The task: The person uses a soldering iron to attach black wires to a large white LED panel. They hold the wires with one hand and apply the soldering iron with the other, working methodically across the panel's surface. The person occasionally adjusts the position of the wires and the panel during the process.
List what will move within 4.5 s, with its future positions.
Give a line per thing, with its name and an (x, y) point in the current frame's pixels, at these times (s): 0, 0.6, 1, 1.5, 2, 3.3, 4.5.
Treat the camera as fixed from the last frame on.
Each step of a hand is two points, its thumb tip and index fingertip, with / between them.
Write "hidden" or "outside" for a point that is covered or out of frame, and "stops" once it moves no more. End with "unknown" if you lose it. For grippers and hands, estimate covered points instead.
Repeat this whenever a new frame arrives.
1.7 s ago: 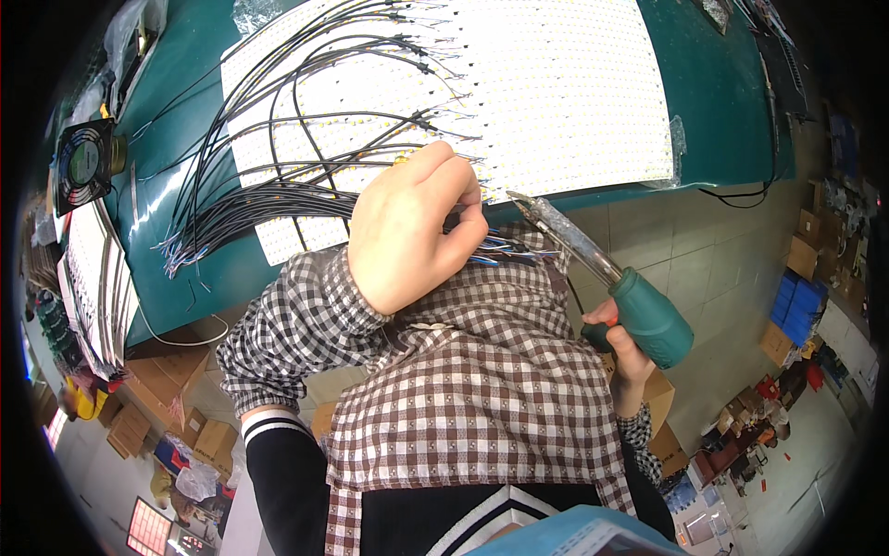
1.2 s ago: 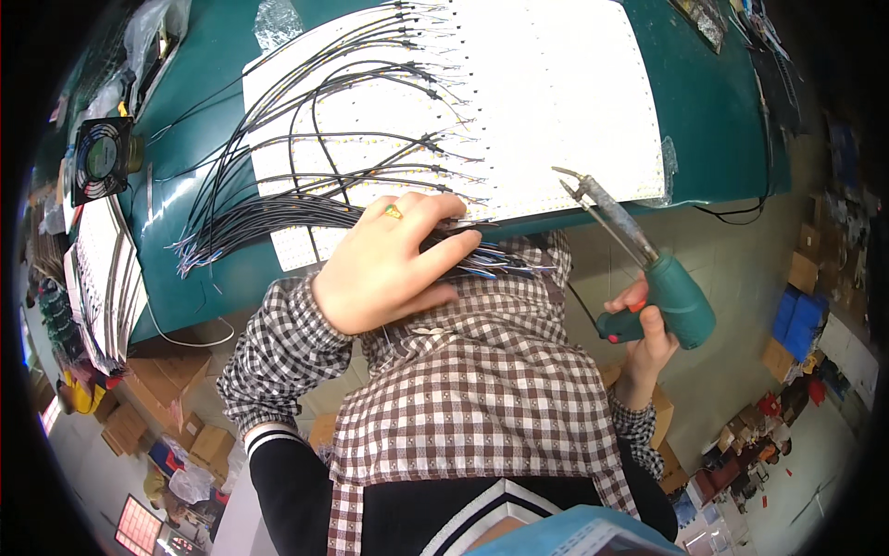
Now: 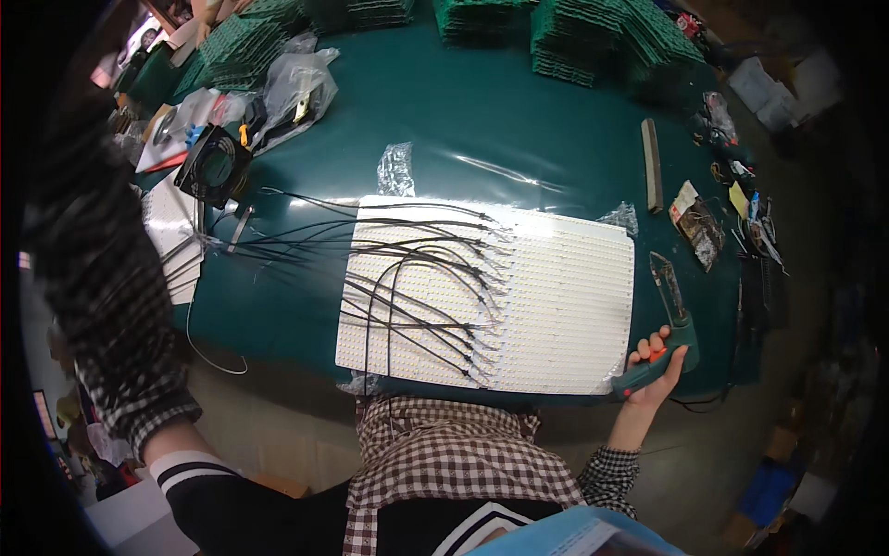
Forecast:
bundle of loose black wires: hidden (444, 119) (476, 132) (453, 132) stops
left hand: outside (563, 137)/(570, 120) (377, 164)/(393, 120) (360, 196)/(353, 188) (309, 168)/(316, 139) (290, 144)/(287, 141) (292, 160)/(290, 157)

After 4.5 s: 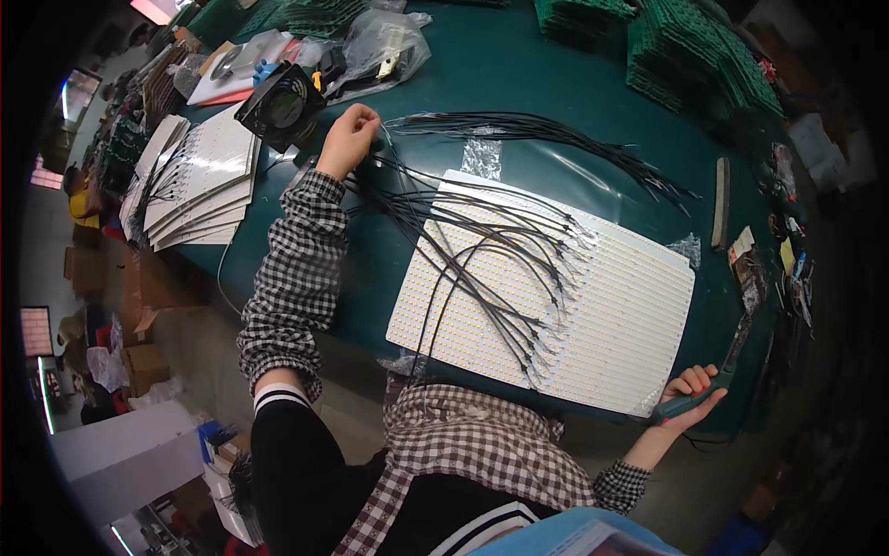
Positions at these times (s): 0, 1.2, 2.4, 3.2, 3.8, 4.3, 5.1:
left hand: (379, 124)/(377, 121) (373, 246)/(377, 200) (407, 360)/(403, 312) (389, 227)/(410, 193) (394, 256)/(411, 222) (410, 252)/(407, 236) (401, 244)/(398, 230)

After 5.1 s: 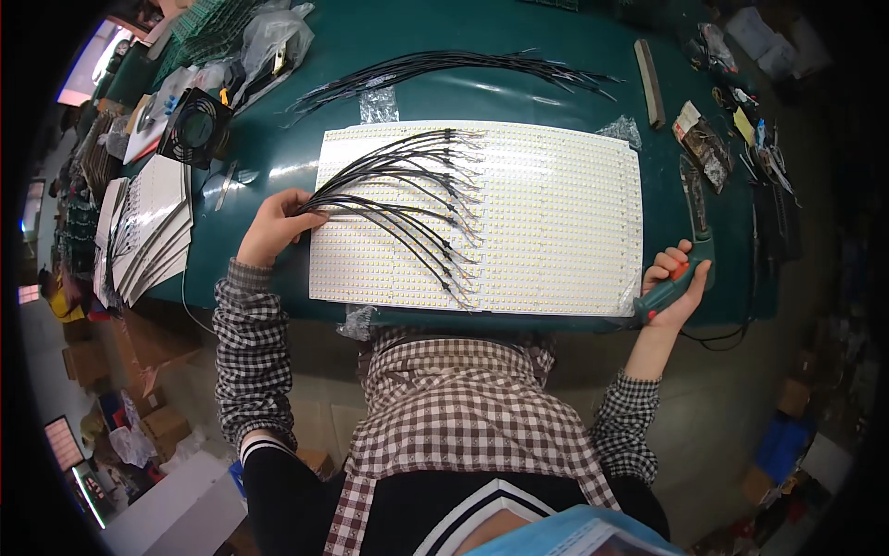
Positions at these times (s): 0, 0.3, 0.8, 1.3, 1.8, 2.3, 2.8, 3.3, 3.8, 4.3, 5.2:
green soldering gun: (702, 253) (702, 259) (697, 261) (703, 307) (709, 257) (711, 262) (707, 266) (701, 268) (756, 201) (685, 217) (669, 226)
white LED panel with attached black wires: (479, 215) (462, 194) (478, 198) (492, 202) (514, 209) (533, 204) (507, 232) stops
left hand: (321, 215)/(317, 203) (272, 179)/(279, 152) unknown
right hand: (708, 265)/(686, 243) (711, 268)/(689, 247) (706, 267)/(688, 246) (710, 316)/(698, 294) (701, 257)/(683, 239) (706, 266)/(690, 245) (699, 274)/(680, 252) (697, 283)/(673, 260) (763, 217)/(721, 192) (681, 232)/(649, 220) (649, 248)/(640, 221)

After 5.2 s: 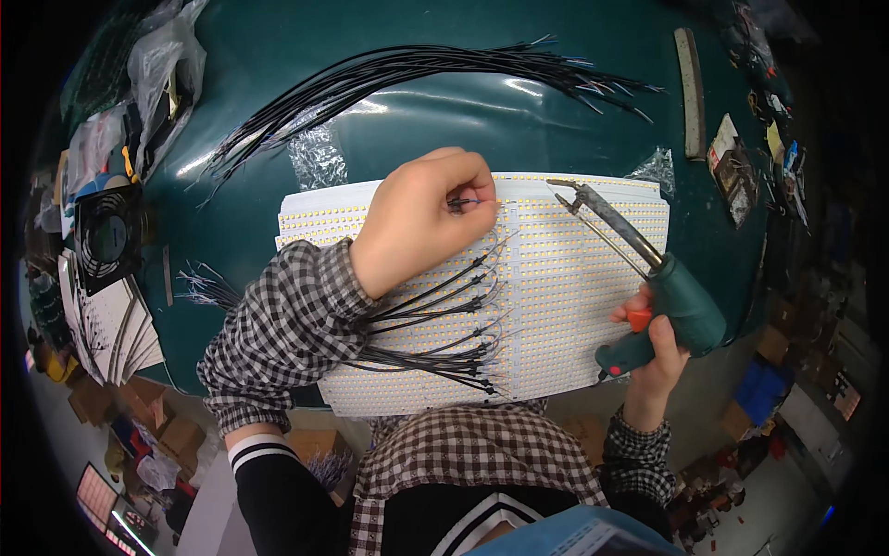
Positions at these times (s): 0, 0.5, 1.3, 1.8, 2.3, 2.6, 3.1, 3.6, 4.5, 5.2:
green soldering gun: (682, 295) (662, 309) (643, 319) (641, 319) (636, 319) (645, 321) (664, 321) (669, 332) (664, 336) (633, 343)
left hand: (484, 206)/(480, 199) (486, 209)/(480, 204) (485, 210)/(481, 207) (486, 212)/(481, 209) (481, 213)/(478, 210) (481, 213)/(477, 210) (491, 258)/(485, 234) (480, 231)/(475, 222) (485, 234)/(479, 227) (487, 236)/(476, 232)
right hand: (655, 321)/(652, 275) (629, 334)/(629, 289) (600, 342)/(607, 318) (596, 341)/(604, 318) (593, 342)/(601, 319) (598, 343)/(607, 321) (626, 344)/(628, 303) (640, 353)/(636, 309) (635, 356)/(632, 312) (587, 363)/(597, 339)

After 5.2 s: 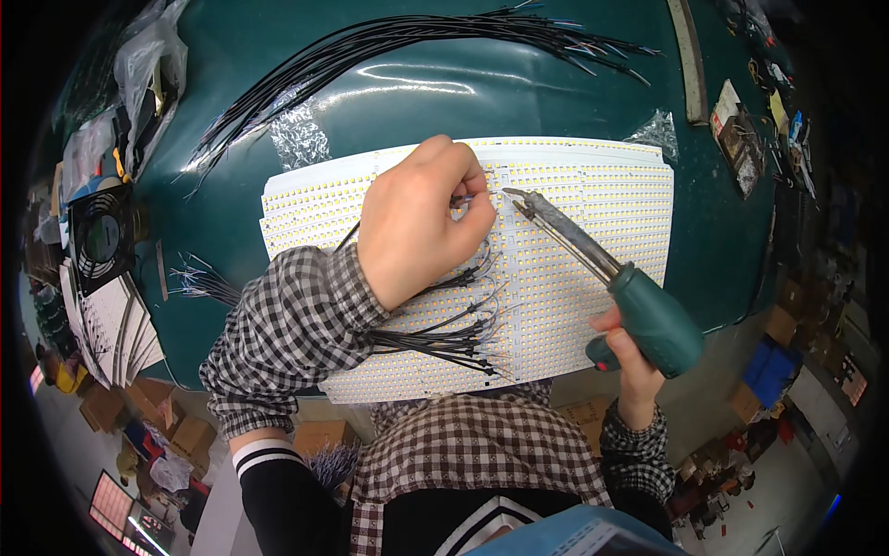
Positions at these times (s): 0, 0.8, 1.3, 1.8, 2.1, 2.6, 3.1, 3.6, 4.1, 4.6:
green soldering gun: (647, 310) (641, 307) (639, 309) (656, 312) (672, 312) (672, 318) (669, 316) (660, 322) (644, 326) (640, 325)
left hand: (481, 196)/(469, 192) (479, 200)/(469, 193) (475, 200)/(466, 193) (479, 209)/(470, 195) (468, 249)/(463, 228) (478, 218)/(474, 205) (479, 206)/(472, 197) (478, 214)/(473, 205) stops
right hand: (598, 334)/(608, 307) (591, 332)/(604, 305) (589, 332)/(601, 306) (617, 333)/(619, 293) (640, 330)/(637, 285) (639, 338)/(637, 294) (634, 340)/(634, 294) (618, 344)/(623, 301) (601, 345)/(609, 310) (601, 343)/(605, 313)

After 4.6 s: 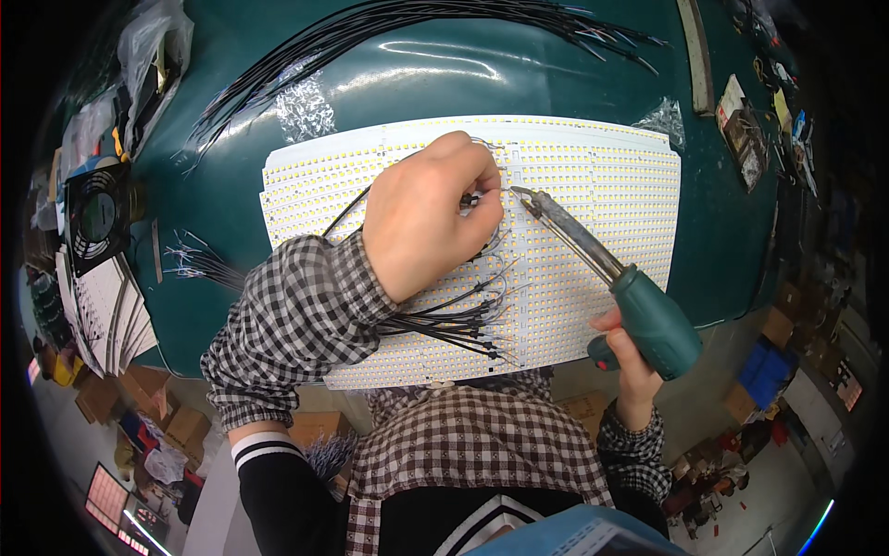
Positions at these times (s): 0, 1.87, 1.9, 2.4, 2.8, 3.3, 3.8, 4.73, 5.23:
green soldering gun: (650, 313) (690, 313) (693, 313) (661, 290) (662, 268) (667, 267) (668, 279) (703, 317) (688, 324)
left hand: (486, 192)/(482, 186) (483, 236)/(473, 217) (481, 235)/(472, 217) (428, 193)/(421, 178) (409, 161)/(399, 163) (415, 140)/(403, 139) (443, 188)/(439, 178) (499, 209)/(493, 205) (505, 214)/(500, 208)
right hand: (610, 331)/(614, 300) (663, 333)/(651, 288) (666, 328)/(653, 285) (651, 300)/(647, 274) (657, 293)/(643, 261) (661, 291)/(651, 254) (651, 282)/(641, 262) (683, 338)/(672, 293) (659, 344)/(654, 304)

